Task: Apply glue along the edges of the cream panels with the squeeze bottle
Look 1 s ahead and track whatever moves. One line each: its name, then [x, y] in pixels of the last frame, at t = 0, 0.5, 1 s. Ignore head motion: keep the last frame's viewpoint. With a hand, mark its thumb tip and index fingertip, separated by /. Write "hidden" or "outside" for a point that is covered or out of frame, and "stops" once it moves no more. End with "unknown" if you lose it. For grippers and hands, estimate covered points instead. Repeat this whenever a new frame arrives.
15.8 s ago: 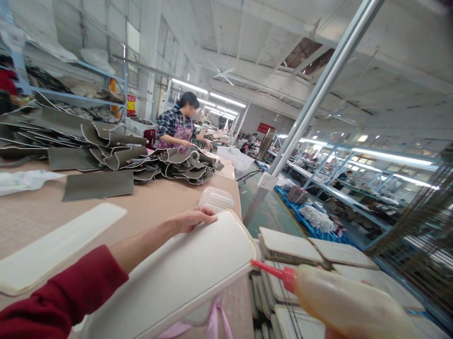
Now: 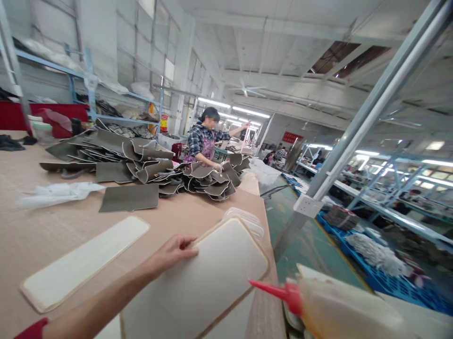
glue squeeze bottle with red nozzle: [343, 312] [300, 277] hidden
cream panel with rounded corners: [198, 282] [225, 287] [225, 282]
left hand: [202, 252]/[204, 245] [210, 259]/[212, 258] [208, 275]/[218, 256]
right hand: [323, 291]/[314, 277] [311, 280]/[317, 268] unknown

